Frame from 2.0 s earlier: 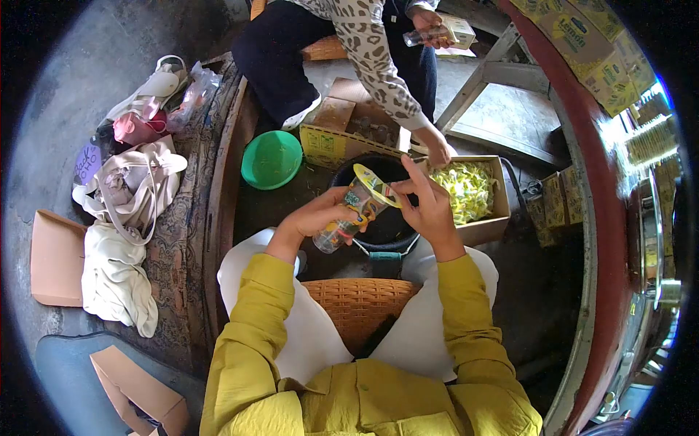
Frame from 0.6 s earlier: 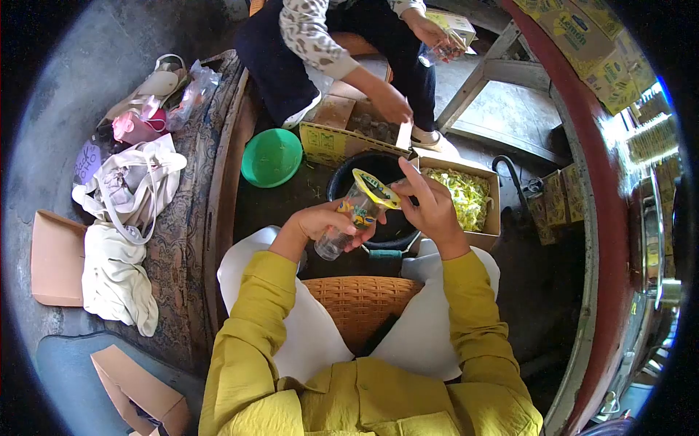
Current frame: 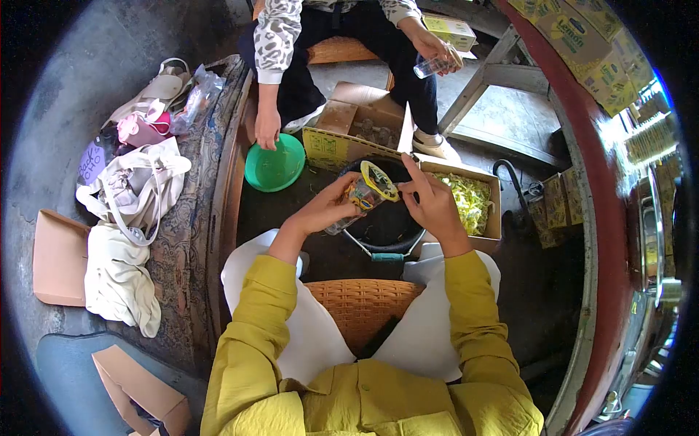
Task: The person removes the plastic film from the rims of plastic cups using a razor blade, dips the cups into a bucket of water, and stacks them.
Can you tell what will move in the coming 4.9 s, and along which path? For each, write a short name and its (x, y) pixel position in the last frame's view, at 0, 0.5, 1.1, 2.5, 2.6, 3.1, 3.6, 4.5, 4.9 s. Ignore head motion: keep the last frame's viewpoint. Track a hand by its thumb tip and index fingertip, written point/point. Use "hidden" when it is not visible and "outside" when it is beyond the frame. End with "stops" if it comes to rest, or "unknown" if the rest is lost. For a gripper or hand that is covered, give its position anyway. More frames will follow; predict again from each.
clear printed plastic cup with yellow rim: (359, 199) (356, 201) (360, 205) (363, 196) (364, 197) (361, 213) (368, 232) (370, 218) (369, 214)
grey metal razor blade: hidden (387, 190) hidden (389, 194) (390, 193) (389, 195) (402, 190) (415, 170) (473, 147)
yellow plastic lid film: (379, 180) (375, 183) (379, 185) (382, 188) (384, 190) (384, 198) (400, 205) (419, 195) (471, 164)
left hand: (361, 213)/(366, 179) (362, 226)/(367, 189) (368, 232)/(377, 196) (369, 221)/(374, 185) (368, 224)/(373, 189) (371, 238)/(383, 205) (364, 247)/(397, 240) (368, 230)/(397, 219) (374, 230)/(394, 214)
right hand: (406, 191)/(404, 155) (402, 194)/(399, 157) (405, 193)/(405, 154) (410, 194)/(408, 153) (410, 193)/(408, 154) (408, 197)/(405, 158) (407, 201)/(405, 164) (434, 176)/(431, 174) (483, 162)/(481, 155)

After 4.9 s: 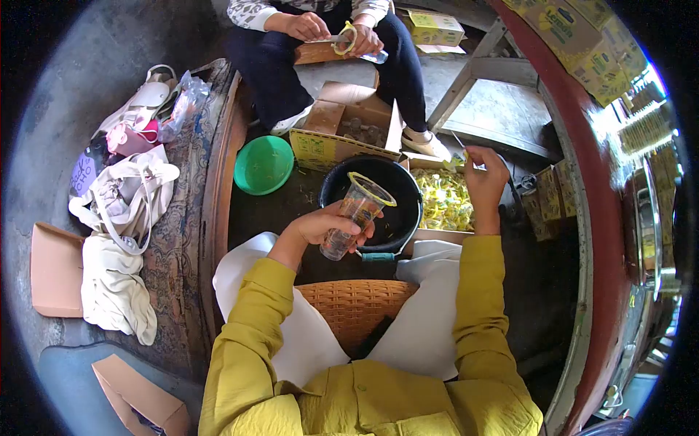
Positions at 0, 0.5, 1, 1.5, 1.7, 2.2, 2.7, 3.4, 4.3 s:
clear printed plastic cup with yellow rim: (354, 216) (343, 196) (333, 174) (320, 158) (314, 166) (313, 168) (324, 185) (324, 188) (337, 193)
grey metal razor blade: (460, 143) (446, 134) (431, 126) (438, 138) (403, 144) (361, 185) (361, 177) (366, 180) (366, 181)
yellow plastic lid film: (459, 160) hidden hidden hidden hidden (442, 203) (434, 201) (418, 206) hidden
left hand: (358, 232)/(380, 214) (358, 219)/(356, 185) (354, 205)/(340, 154) (332, 194)/(296, 136) (334, 191)/(281, 139) (328, 197)/(293, 143) (332, 208)/(310, 153) (328, 214)/(316, 153) (340, 217)/(331, 161)
right hand: (470, 158)/(468, 150) (473, 195)/(477, 173) (431, 146)/(433, 130) (435, 165)/(442, 147) (423, 168)/(427, 153) (404, 196)/(394, 184) (403, 193)/(391, 177) (397, 177)/(410, 155) (393, 178)/(406, 149)

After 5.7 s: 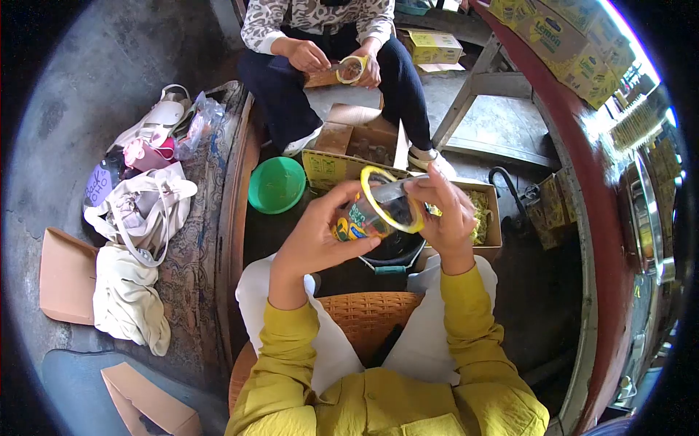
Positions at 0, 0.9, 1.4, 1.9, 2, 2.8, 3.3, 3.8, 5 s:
clear printed plastic cup with yellow rim: (374, 207) (363, 198) (370, 213) (367, 213) (367, 213) (344, 199) (346, 189) (349, 187) (363, 219)
grey metal razor blade: (391, 191) (412, 170) (395, 184) (398, 167) (400, 168) (416, 179) (405, 184) (394, 183) (393, 181)
yellow plastic lid film: (434, 209) (444, 205) (450, 202) (445, 205) (444, 205) (435, 210) (429, 216) hidden (427, 218)
left hand: (377, 241)/(374, 191) (366, 232)/(370, 176) (359, 243)/(374, 186) (361, 245)/(378, 187) (360, 246)/(377, 187) (373, 242)/(344, 165) (372, 226)/(338, 155) (370, 217)/(345, 159) (386, 261)/(379, 198)
right hand: (411, 190)/(427, 164) (432, 174)/(432, 169) (420, 196)/(416, 181) (424, 177)/(418, 169) (425, 177)/(421, 170) (413, 197)/(421, 183) (407, 200)/(412, 188) (396, 193)/(400, 185) (399, 198)/(402, 187)

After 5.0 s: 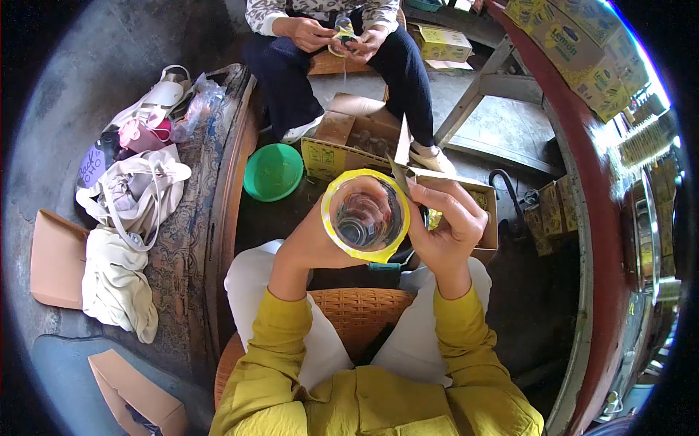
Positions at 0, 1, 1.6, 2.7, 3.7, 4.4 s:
clear printed plastic cup with yellow rim: (364, 216) (359, 189) (365, 200) (369, 208) (368, 206) (369, 198)
grey metal razor blade: (400, 178) (411, 178) (414, 178) (412, 177) (415, 176) (417, 172)
left hand: (386, 262)/(382, 194) (375, 232)/(360, 161) (375, 245)/(363, 165) (384, 252)/(379, 180) (384, 248)/(374, 175) (378, 247)/(364, 173)

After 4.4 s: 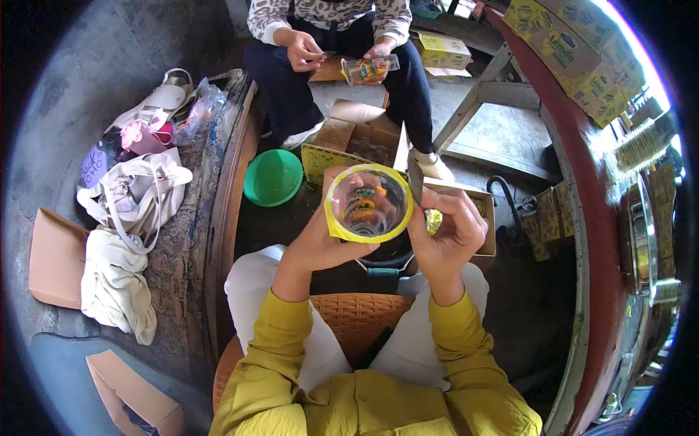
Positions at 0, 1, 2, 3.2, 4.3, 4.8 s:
left hand: (377, 251)/(364, 180) (392, 233)/(382, 173) (387, 239)/(360, 173) (389, 246)/(380, 177) (390, 252)/(383, 189) (384, 231)/(362, 163)

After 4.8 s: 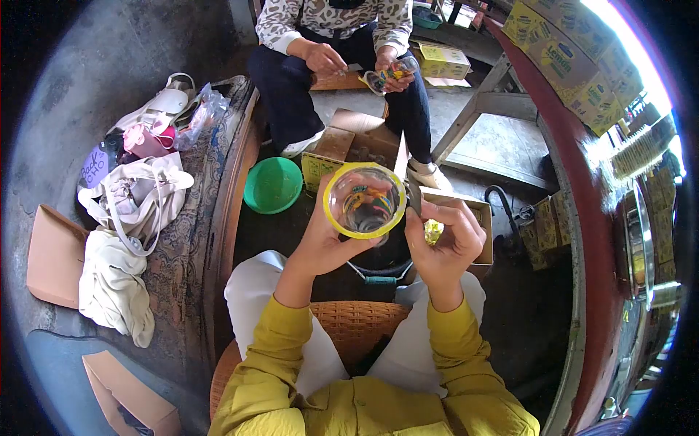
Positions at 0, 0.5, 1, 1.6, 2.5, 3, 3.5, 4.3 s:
clear printed plastic cup with yellow rim: (365, 203) (362, 199) (365, 198) (371, 200) (365, 214) (344, 203) (363, 212) (371, 207)
grey metal razor blade: (414, 195) (407, 192) (419, 199) (416, 193) (405, 184) (393, 197) (407, 190) (412, 189)
yellow plastic lid film: (434, 231) (433, 231) (432, 231) (431, 229) (423, 220) (424, 223) stops
left hand: (383, 239)/(363, 173) (393, 235)/(369, 170) (393, 231)/(370, 169) (395, 230)/(373, 174) (382, 253)/(373, 188) (361, 239)/(342, 173) (375, 249)/(366, 182) (378, 240)/(373, 181)
right hand: (411, 210)/(421, 205) (407, 207)/(412, 207) (412, 212)/(425, 211) (407, 206)/(419, 205) (403, 199)/(411, 194) (390, 212)/(400, 209) (402, 206)/(412, 202) (404, 206)/(414, 202)

